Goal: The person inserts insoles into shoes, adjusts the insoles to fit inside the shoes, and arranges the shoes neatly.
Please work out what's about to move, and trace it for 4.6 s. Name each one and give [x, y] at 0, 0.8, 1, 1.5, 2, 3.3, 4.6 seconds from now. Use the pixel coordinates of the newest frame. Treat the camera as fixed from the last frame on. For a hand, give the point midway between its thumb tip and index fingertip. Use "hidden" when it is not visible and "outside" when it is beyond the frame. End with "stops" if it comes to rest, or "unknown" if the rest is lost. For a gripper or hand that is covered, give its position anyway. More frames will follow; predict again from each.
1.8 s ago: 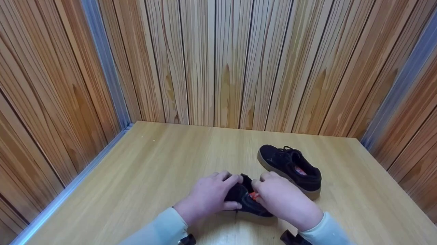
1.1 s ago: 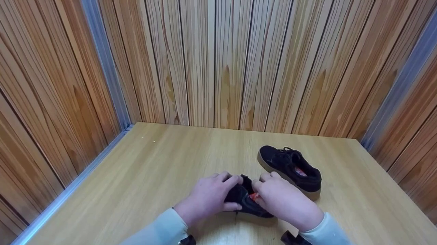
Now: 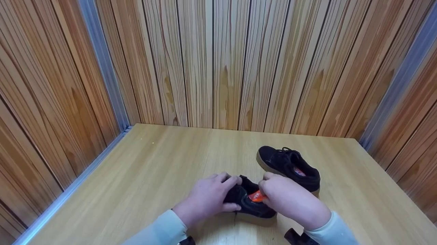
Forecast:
right hand: [268, 197] [262, 197] [263, 199] [259, 202] [262, 211] [258, 211] [254, 211]

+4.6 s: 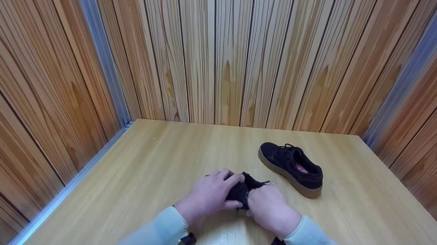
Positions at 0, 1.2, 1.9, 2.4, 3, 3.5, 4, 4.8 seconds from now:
orange patterned insole: hidden hidden hidden hidden hidden [259, 197] [260, 197] [246, 199]
left hand: [247, 191] [248, 191] [248, 191] [248, 191] [248, 191] [250, 191] [254, 203] [239, 200]
right hand: [256, 208] [253, 208] [259, 211] [258, 209] [256, 207] [261, 188] [286, 185] [283, 192]

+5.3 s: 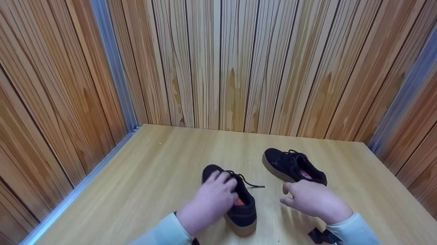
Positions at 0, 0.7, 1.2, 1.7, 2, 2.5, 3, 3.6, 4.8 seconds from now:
black sneaker with gum sole: [231, 199] [230, 196] [228, 191] [220, 171] [218, 167] [223, 170] [227, 172] stops
left hand: [232, 201] [252, 212] [245, 208] [232, 187] [224, 182] [226, 183] [232, 184] stops
right hand: [285, 199] [285, 201] [284, 202] [284, 202] [284, 203] [284, 203] [283, 205] [282, 206] [302, 165]

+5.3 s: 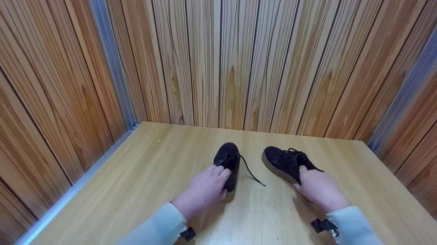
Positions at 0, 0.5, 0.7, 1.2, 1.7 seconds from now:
right hand: [302, 176] [303, 177] [302, 177] [295, 180] [286, 183]

